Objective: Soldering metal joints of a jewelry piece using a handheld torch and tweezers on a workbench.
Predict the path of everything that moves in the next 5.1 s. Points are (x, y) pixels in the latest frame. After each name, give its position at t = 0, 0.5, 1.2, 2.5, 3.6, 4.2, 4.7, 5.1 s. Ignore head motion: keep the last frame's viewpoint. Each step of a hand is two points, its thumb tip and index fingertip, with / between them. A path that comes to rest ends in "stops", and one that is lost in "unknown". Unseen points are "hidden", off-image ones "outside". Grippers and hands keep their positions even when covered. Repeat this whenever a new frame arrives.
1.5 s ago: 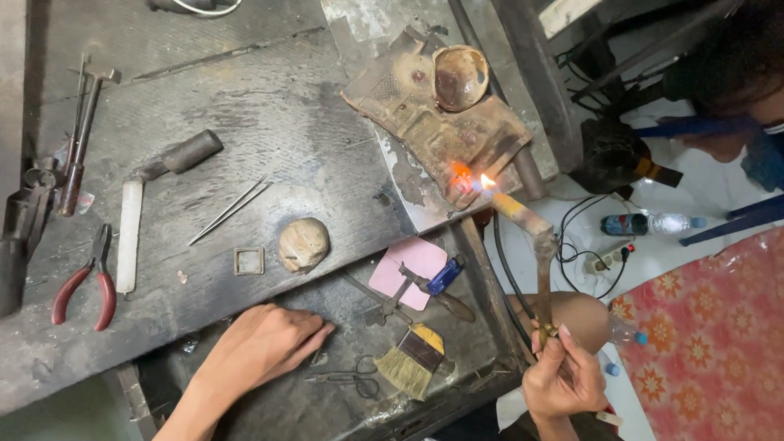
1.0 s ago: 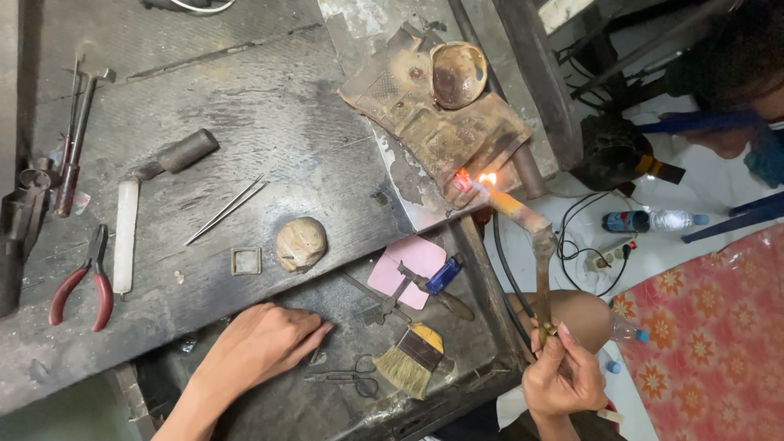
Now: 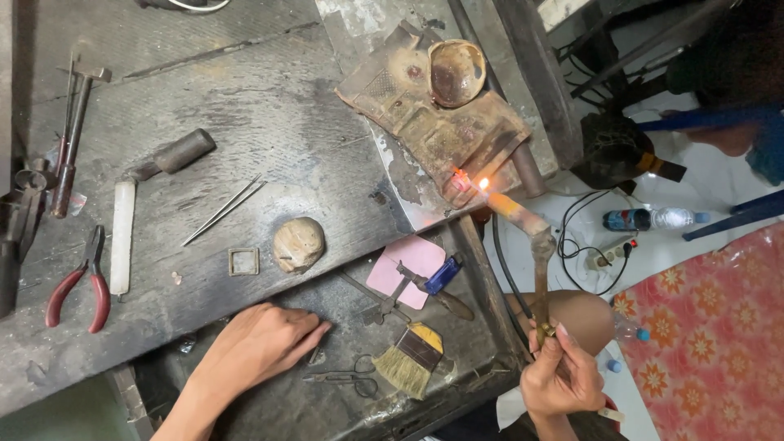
brass gas torch: (541, 266) (543, 264) (546, 266) (541, 266) (538, 264) (571, 29) outside (540, 6)
right hand: (554, 336)/(560, 330) (553, 334)/(562, 328) (557, 334)/(565, 329) (558, 334)/(564, 325) (556, 328)/(565, 325) (584, 137)/(613, 134) (538, 9)/(547, 26) (390, 80)/(349, 73)

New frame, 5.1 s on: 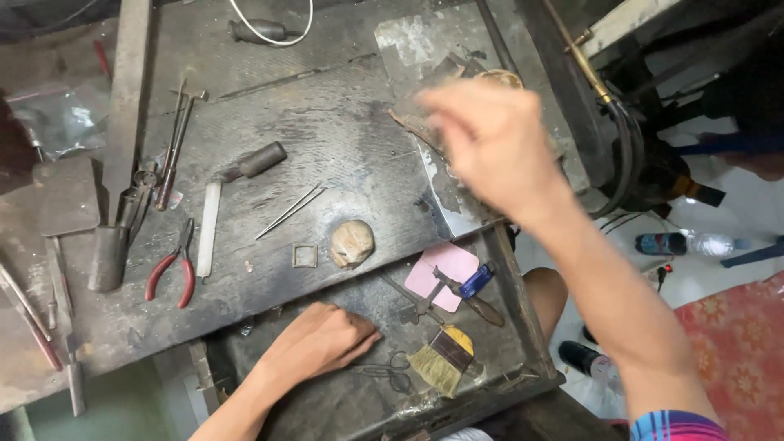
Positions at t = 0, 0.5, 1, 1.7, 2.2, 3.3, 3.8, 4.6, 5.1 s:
steel tweezers: (292, 211) hidden hidden (552, 210) (531, 207) (518, 184) (523, 178) (513, 227) (525, 242)
small silver jewelry piece: (497, 194) (497, 194) (497, 194) (497, 194) (497, 194) (484, 173) (488, 150) (508, 187) (500, 193)
right hand: (445, 107)/(413, 101) (295, 203)/(290, 219) (310, 209)/(313, 222) (562, 214)/(562, 211) (540, 209)/(541, 206) (530, 181)/(529, 189) (528, 189)/(537, 181) (506, 228)/(513, 242) (523, 243)/(527, 248)

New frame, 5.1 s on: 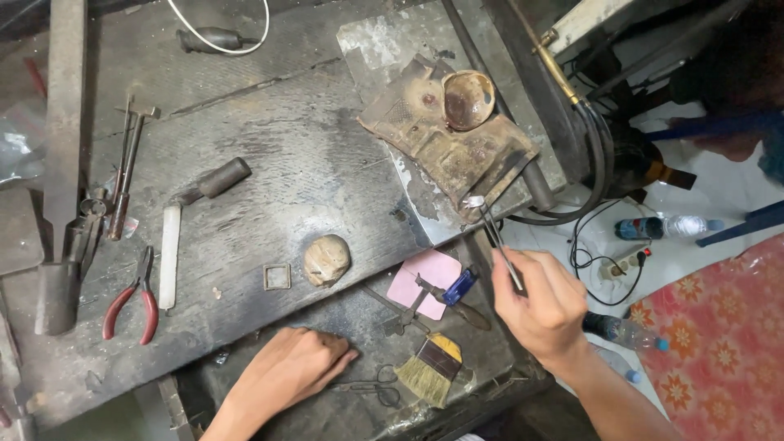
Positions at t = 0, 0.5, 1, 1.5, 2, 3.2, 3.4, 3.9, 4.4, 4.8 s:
steel tweezers: (501, 249) (520, 179) (509, 176) (504, 185) (507, 186) (501, 188) (502, 187) (555, 193) (410, 260) (375, 233)
left hand: (355, 352)/(322, 366) (354, 353)/(322, 366) (354, 351)/(321, 364) (355, 352)/(323, 364) (353, 350)/(320, 364) (352, 351)/(320, 362) (352, 350)/(321, 362) (360, 353)/(330, 363) (202, 324)/(194, 306) (242, 334)/(223, 313)
right hand: (500, 250)/(504, 255) (531, 177)/(537, 169) (515, 167)/(522, 168) (515, 179)/(521, 176) (519, 172)/(515, 178) (536, 160)/(509, 168) (530, 170)/(510, 169) (574, 192)/(568, 189) (414, 262)/(412, 256) (379, 243)/(382, 236)

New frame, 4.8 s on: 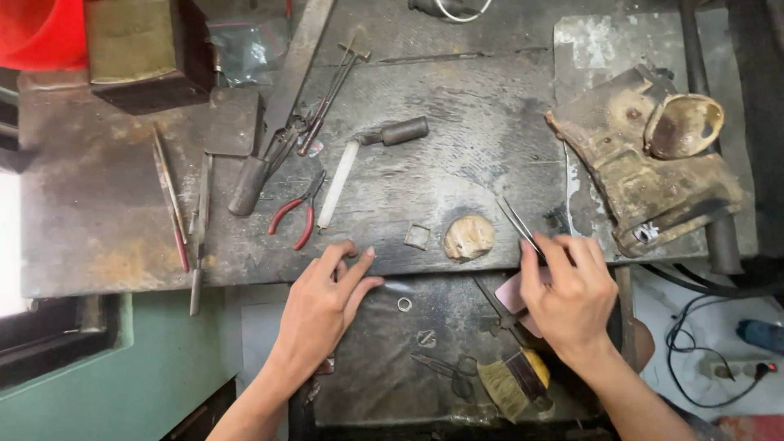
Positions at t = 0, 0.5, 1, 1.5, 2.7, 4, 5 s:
steel tweezers: (523, 230) (538, 217) stops
small dark scissors: (448, 371) (449, 372) (476, 347) (464, 293) (454, 295) (422, 287) (440, 327)
tiny solder scrap: hidden hidden hidden (433, 272) (428, 261) (396, 252) hidden
left hand: (375, 276)/(368, 251) (413, 288)/(405, 288) (413, 266)/(421, 259) (429, 275)/(420, 262) (425, 272)/(424, 252) (392, 258)/(405, 246) (361, 260)/(365, 242)
right hand: (528, 241)/(534, 236) (466, 381)/(467, 367) (485, 357)/(467, 336) (434, 326)/(466, 294) (425, 312)/(474, 313) (401, 301)/(437, 306) (493, 281)/(500, 267)

